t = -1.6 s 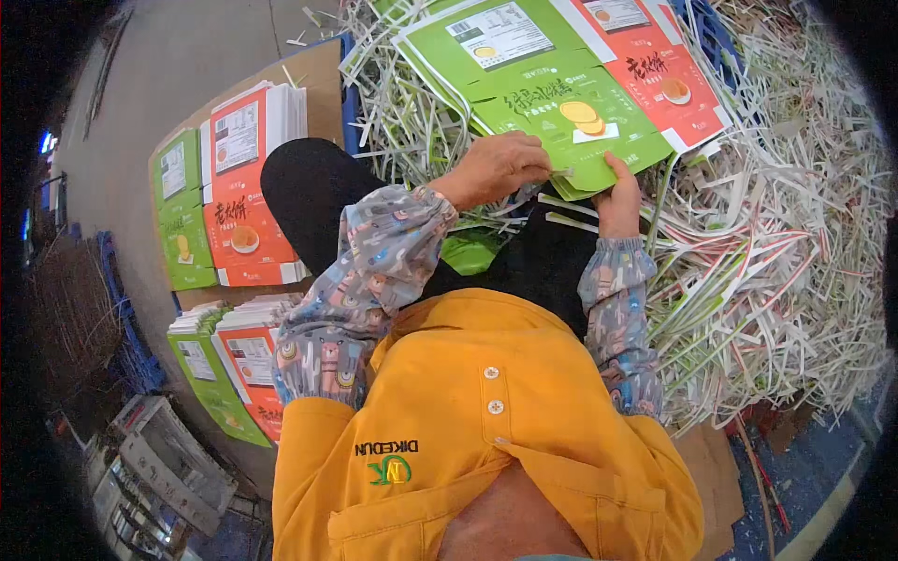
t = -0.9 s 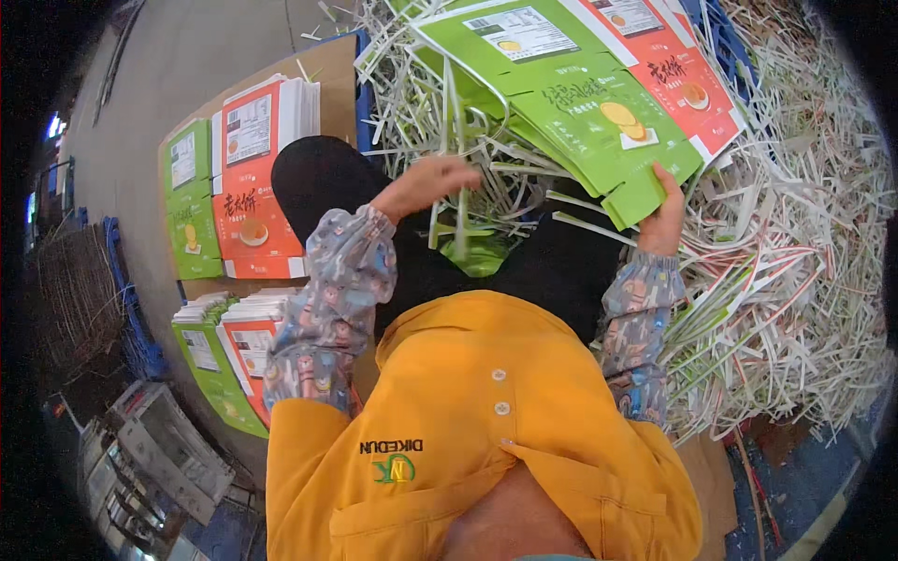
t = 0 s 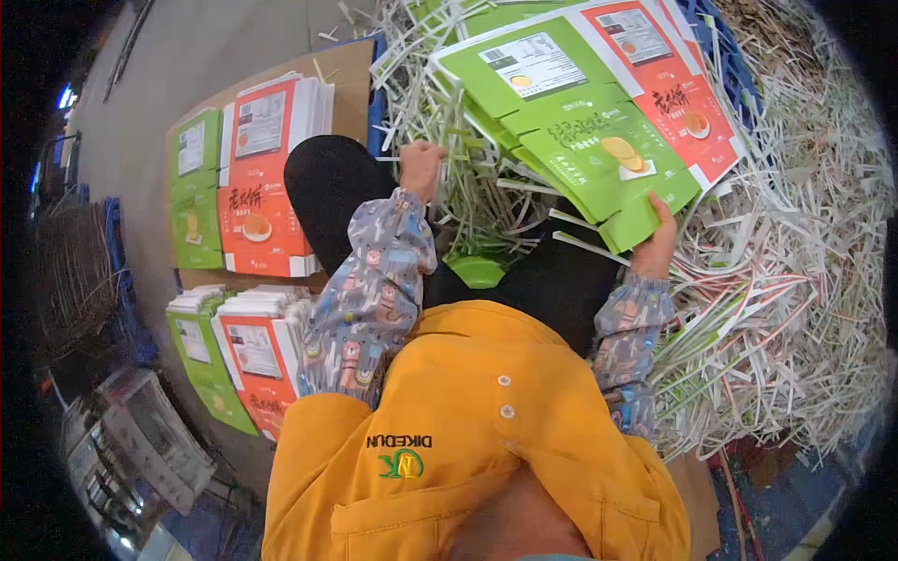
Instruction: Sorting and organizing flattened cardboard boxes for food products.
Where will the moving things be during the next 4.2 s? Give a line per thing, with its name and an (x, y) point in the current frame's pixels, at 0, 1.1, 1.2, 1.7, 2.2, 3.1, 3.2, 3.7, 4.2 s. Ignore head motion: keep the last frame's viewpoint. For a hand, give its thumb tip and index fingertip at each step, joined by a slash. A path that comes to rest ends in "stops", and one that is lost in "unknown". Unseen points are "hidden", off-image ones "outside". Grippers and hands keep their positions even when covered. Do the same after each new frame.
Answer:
bundle of green flattened boxes: (572, 123) (568, 124) (571, 126) (571, 150) (575, 147) (604, 133) (578, 122) (527, 105) (513, 107)
left hand: (449, 149)/(442, 152) (493, 150)/(489, 143) (461, 163)/(457, 156) (465, 93)/(467, 100) (432, 77)/(428, 85) outside outside (459, 147)/(476, 145) (477, 172)/(478, 161)
right hand: (653, 196)/(649, 186) (654, 194)/(649, 187) (659, 196)/(653, 188) (666, 224)/(665, 209) (650, 251)/(653, 242) (679, 254)/(666, 238) (649, 227)/(641, 214) (552, 204)/(555, 189) (638, 215)/(628, 221)

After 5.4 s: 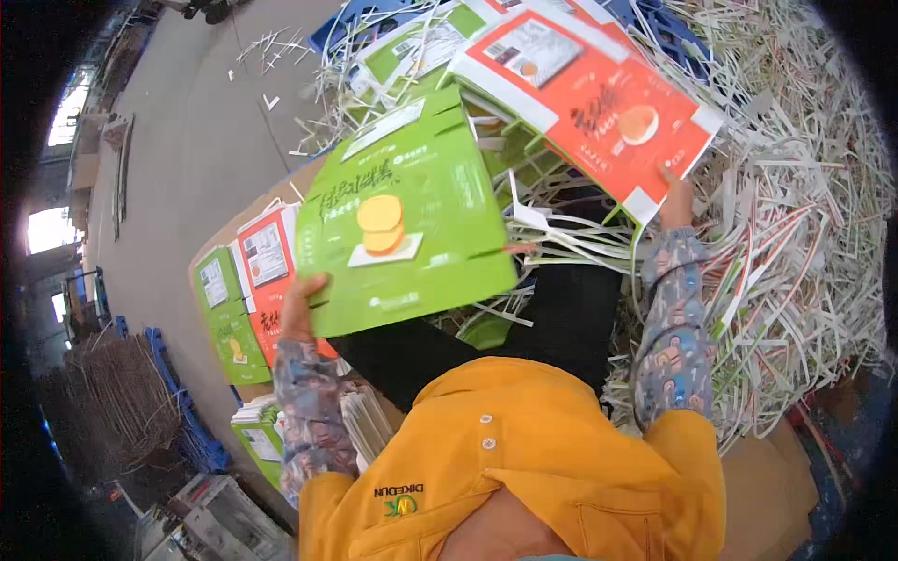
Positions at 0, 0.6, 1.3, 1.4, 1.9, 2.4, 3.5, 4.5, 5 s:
bundle of green flattened boxes: (396, 210) (391, 219) (230, 311) (223, 291) (440, 116) (446, 139) (326, 148) (160, 343) (231, 322)
bundle of red flattened boxes: (586, 98) (587, 119) (574, 126) stops
left hand: (329, 275)/(336, 250) (322, 291)/(326, 266) (199, 454)/(196, 432) (194, 437)/(190, 412) (358, 169)/(363, 145) (362, 178)/(326, 159) (290, 264)/(278, 247) (202, 404)/(201, 400) (262, 361)/(262, 359)
right hand: (661, 172)/(661, 167) (516, 140)/(512, 108) (496, 132)/(498, 109) (489, 118)/(496, 98) (545, 70)/(558, 5) (540, 94)/(538, 65) (311, 56)/(321, 34) (253, 191)/(238, 191) (497, 168)/(495, 158)

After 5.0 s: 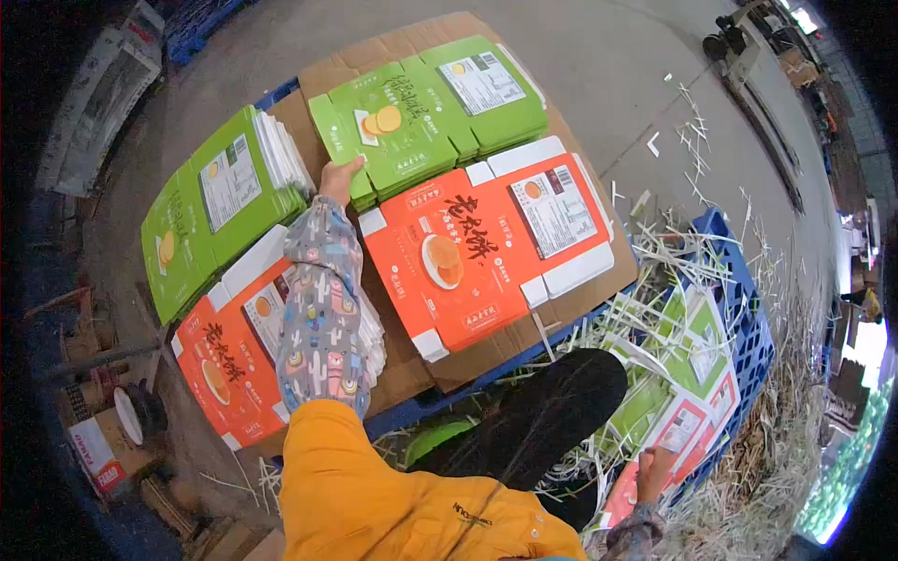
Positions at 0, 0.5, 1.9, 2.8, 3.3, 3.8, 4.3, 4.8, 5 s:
bundle of red flattened boxes: (662, 456) (662, 456) (651, 456) (622, 454) (645, 475) (649, 455) (639, 458) (629, 459) (623, 470)
bunch of white and red trim strips: hidden hidden (618, 515) (567, 510) (606, 520) (571, 527) (564, 539) (644, 524) (667, 532)
left hand: (362, 160)/(360, 154) (344, 152)/(336, 152) (652, 421)/(653, 413) (595, 460)/(597, 450) (624, 465)/(622, 462) (642, 460)/(641, 453) (620, 457)/(624, 447) (619, 450)/(619, 439) (618, 460)/(618, 449)
right hand: (643, 456)/(649, 453) (628, 470)/(633, 467) (612, 512)/(614, 505) (614, 531)/(604, 525) (616, 536)/(616, 524) (588, 547)/(588, 541) (627, 535)/(624, 525) (648, 545)/(648, 542) (660, 554)/(663, 558)

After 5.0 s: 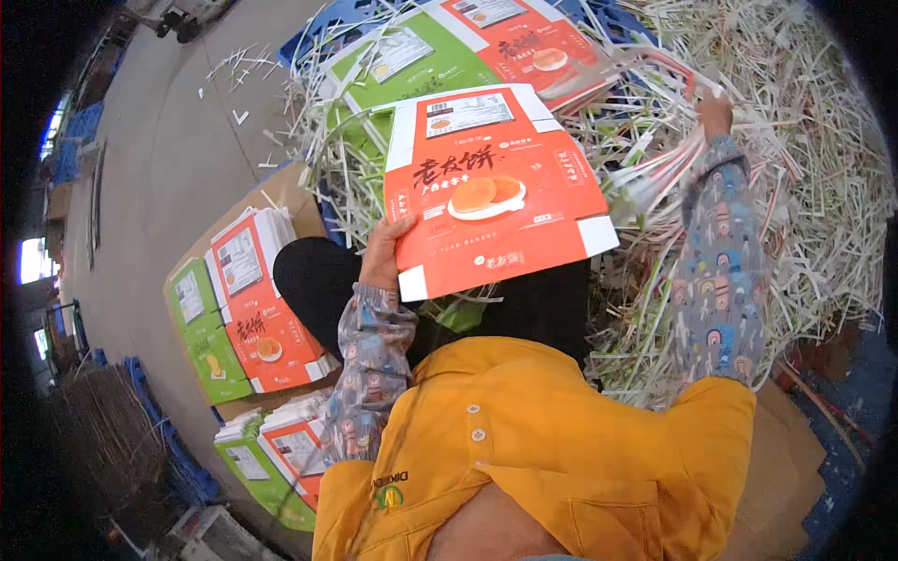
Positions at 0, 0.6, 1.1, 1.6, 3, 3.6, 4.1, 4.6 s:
bundle of red flattened boxes: (480, 175) (494, 155) (491, 150) (602, 118) (632, 214) (470, 174) (460, 193) (430, 204)
left hand: (412, 216)/(416, 204) (473, 199)/(473, 186) (464, 244)/(463, 262) (348, 236)/(342, 229) (358, 130)/(354, 125) (433, 215)/(441, 210) (410, 241)/(412, 226) (368, 244)/(371, 229)
right hand: (702, 93)/(713, 89) (557, 216)/(540, 212) (553, 198)/(552, 187) (687, 172)/(682, 163) (743, 324)/(738, 295) (493, 267)/(486, 265) (529, 143)/(535, 146) (544, 154)/(546, 156)

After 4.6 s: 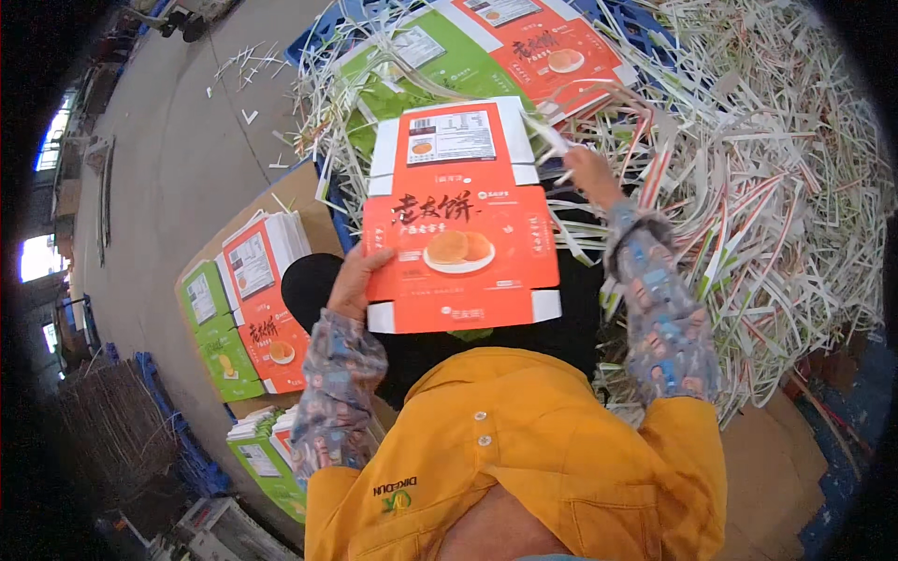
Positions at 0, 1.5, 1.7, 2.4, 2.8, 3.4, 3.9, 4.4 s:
bundle of red flattened boxes: (455, 210) (258, 218) (290, 225) (413, 101) (455, 131) (336, 142) (196, 333) (278, 313)
left hand: (391, 249)/(393, 233) (153, 329)/(154, 297) (169, 322)/(172, 293) (315, 155)/(319, 133) (356, 169)/(333, 138) (279, 207)/(266, 192) (257, 369)/(252, 363) (311, 359)/(310, 357)
right hand: (572, 161)/(573, 163) (415, 175)/(416, 181) (531, 123)/(526, 116) (566, 80)/(584, 38) (508, 102)/(506, 92) (436, 69)/(440, 60) (117, 295)/(99, 302) (330, 196)/(328, 188)

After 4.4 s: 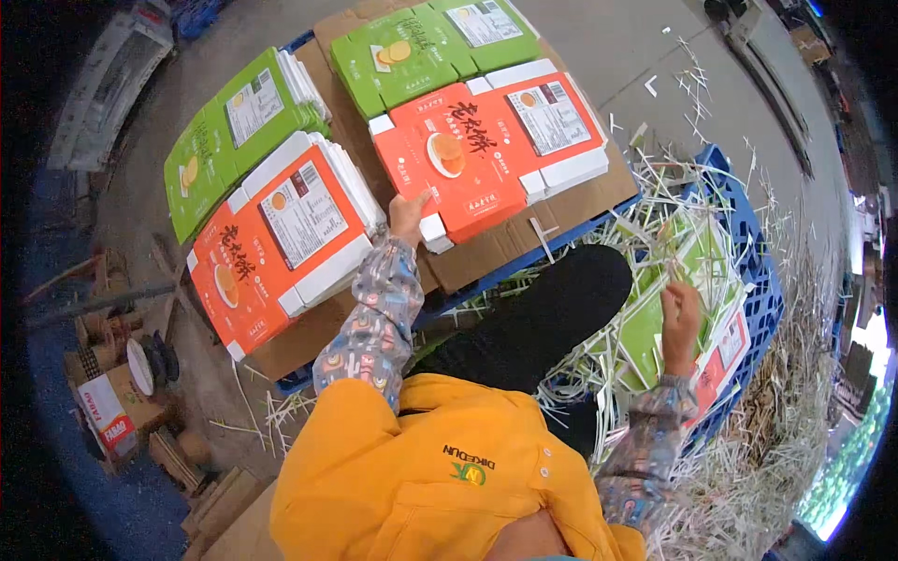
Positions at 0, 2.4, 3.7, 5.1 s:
bundle of red flattened boxes: (484, 143) (502, 148) stops
bunch of green and white paper scraps: (673, 259) (734, 415) hidden hidden
left hand: (429, 190)/(425, 183) (650, 278)/(657, 268) (584, 348)/(597, 341) (695, 517)/(701, 513)
right hand: (668, 295)/(673, 291) (711, 531)/(719, 530) (531, 351)/(535, 340) (583, 364)/(580, 362)

